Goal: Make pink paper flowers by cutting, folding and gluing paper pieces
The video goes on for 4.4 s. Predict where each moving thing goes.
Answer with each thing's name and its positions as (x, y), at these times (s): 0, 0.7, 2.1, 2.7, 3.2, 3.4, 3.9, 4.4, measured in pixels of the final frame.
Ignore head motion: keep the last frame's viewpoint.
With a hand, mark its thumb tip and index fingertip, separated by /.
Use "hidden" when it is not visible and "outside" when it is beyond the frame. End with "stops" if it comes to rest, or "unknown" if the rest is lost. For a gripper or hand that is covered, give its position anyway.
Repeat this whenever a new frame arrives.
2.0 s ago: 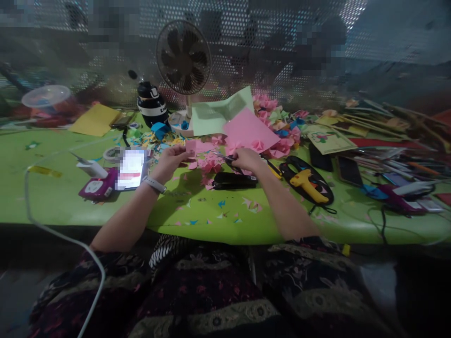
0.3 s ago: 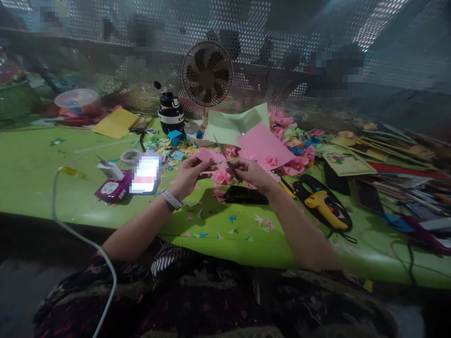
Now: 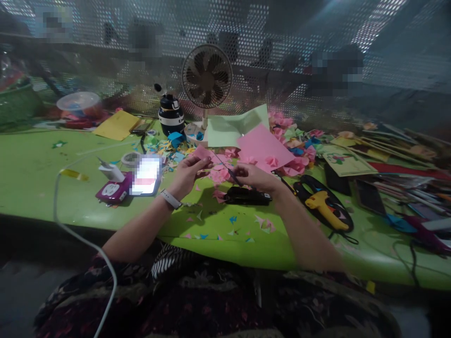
black-handled scissors: (229, 171) (227, 172) (226, 170) (226, 170) (226, 170) (226, 170) (225, 175) (230, 181)
small pink paper piece: (202, 153) (204, 155) (204, 156) (203, 156) (204, 156) (203, 157) (202, 166) (200, 168)
left hand: (211, 158)/(208, 162) (216, 160)/(210, 164) (214, 161)/(209, 164) (209, 155)/(204, 162) (209, 156)/(206, 162) (210, 157)/(206, 162) (207, 160)/(210, 151) (202, 158)/(206, 154)
right hand: (226, 182)/(233, 178) (225, 182)/(230, 179) (224, 178)/(232, 178) (223, 178)/(231, 177) (223, 179)/(231, 177) (224, 178)/(231, 178) (222, 180)/(233, 181) (223, 183)/(233, 187)

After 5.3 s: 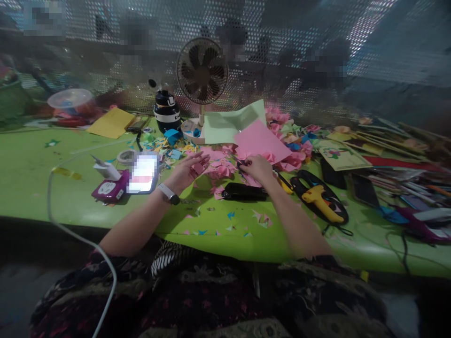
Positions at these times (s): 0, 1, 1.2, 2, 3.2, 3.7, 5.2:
small pink paper piece: (198, 168) (208, 173) (208, 174) (214, 165) (206, 164) (208, 164) (212, 165)
left hand: (202, 157)/(202, 153) (210, 164)/(215, 159) (212, 164)/(216, 160) (214, 169)/(212, 166) (213, 167)/(212, 168) (213, 165)/(213, 166) (216, 162)/(213, 166)
right hand: (240, 167)/(244, 168) (217, 174)/(215, 172) (217, 173)/(217, 173) (223, 165)/(224, 167) (240, 175)/(241, 175) (244, 147)/(245, 148) (221, 168)/(220, 170)

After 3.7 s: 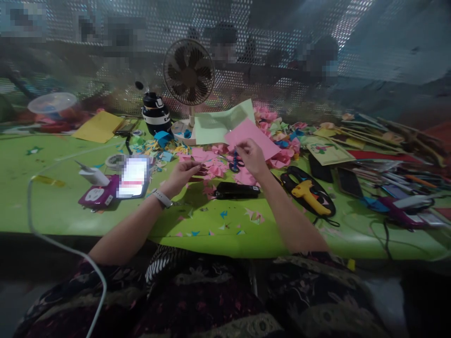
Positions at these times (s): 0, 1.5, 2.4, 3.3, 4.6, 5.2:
small pink paper piece: (199, 164) (202, 166) (204, 164) (205, 162) (206, 165) (208, 165)
thin blue-handled craft tool: (235, 160) (223, 168) (221, 166) (219, 159) stops
left hand: (203, 166)/(204, 167) (206, 163)/(203, 167) (201, 161)/(195, 158) (207, 165)/(202, 152) (210, 166)/(209, 169) (210, 167)/(211, 167)
right hand: (234, 146)/(235, 147) (212, 168)/(211, 170) (212, 166)/(210, 168) (211, 160)/(214, 159) (213, 160)/(215, 167) (213, 160)/(216, 160)

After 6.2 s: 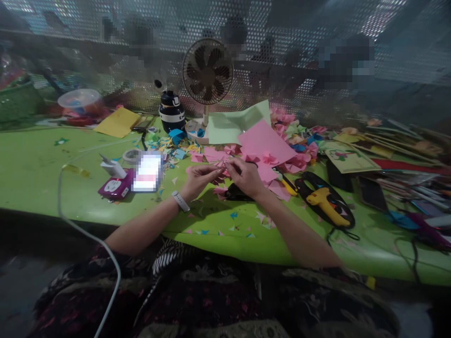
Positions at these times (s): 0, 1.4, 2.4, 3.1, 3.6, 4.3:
small pink paper piece: (222, 166) (216, 162) stops
left hand: (225, 171)/(224, 169) (218, 162)/(214, 167) (216, 161)/(214, 163) (215, 161)/(211, 166) (215, 160)/(213, 162) (214, 160)/(211, 152)
right hand: (225, 165)/(226, 170) (222, 171)/(220, 173) (222, 169)/(216, 168) (219, 172)/(213, 169) (222, 168)/(215, 166) (218, 171)/(213, 169)

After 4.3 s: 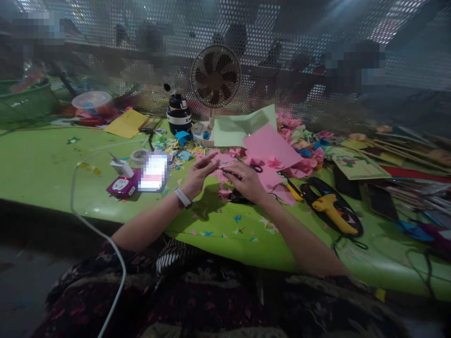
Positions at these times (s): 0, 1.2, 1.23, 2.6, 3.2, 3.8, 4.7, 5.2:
small pink paper piece: (219, 164) (221, 164) (221, 164) (220, 164) (221, 163) (211, 155) (228, 167) (228, 168)
thin blue-handled craft tool: (234, 174) (236, 173) (235, 173) (235, 171) (236, 171) (241, 167) (244, 173) (243, 174)
left hand: (219, 162)/(216, 154) (220, 163)/(215, 152) (221, 163)/(215, 152) (220, 163)/(215, 151) (220, 164)/(215, 149) (210, 154)/(209, 147) (226, 170)/(227, 168) (229, 171)/(230, 171)
right hand: (223, 173)/(218, 171) (225, 171)/(220, 169) (226, 170)/(220, 169) (225, 172)/(222, 172) (225, 171)/(221, 169) (230, 169)/(231, 166) (234, 162)/(240, 165) (232, 162)/(236, 163)

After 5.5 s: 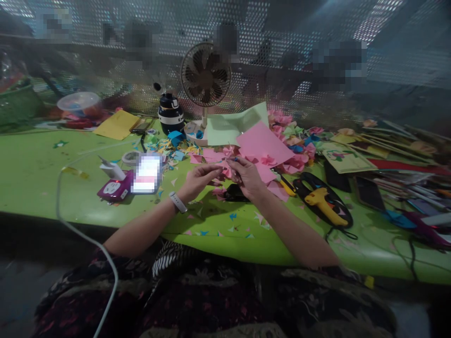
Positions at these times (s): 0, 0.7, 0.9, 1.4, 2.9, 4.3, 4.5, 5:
small pink paper piece: (222, 166) (216, 164) (217, 164) (219, 165) (211, 164) stops
thin blue-handled craft tool: (236, 172) (233, 169) (234, 169) (234, 168) (229, 170) stops
left hand: (222, 170)/(224, 169) (217, 164)/(217, 164) (217, 165)/(217, 166) (219, 168)/(218, 167) (213, 161)/(209, 168) (216, 163)/(214, 162) (214, 161)/(212, 161) (213, 160)/(209, 165)
right hand: (225, 161)/(228, 161) (222, 164)/(228, 176) (223, 165)/(225, 175) (224, 164)/(234, 177) (219, 173)/(214, 166) (223, 166)/(216, 162) (221, 169)/(213, 166) (221, 170)/(213, 165)

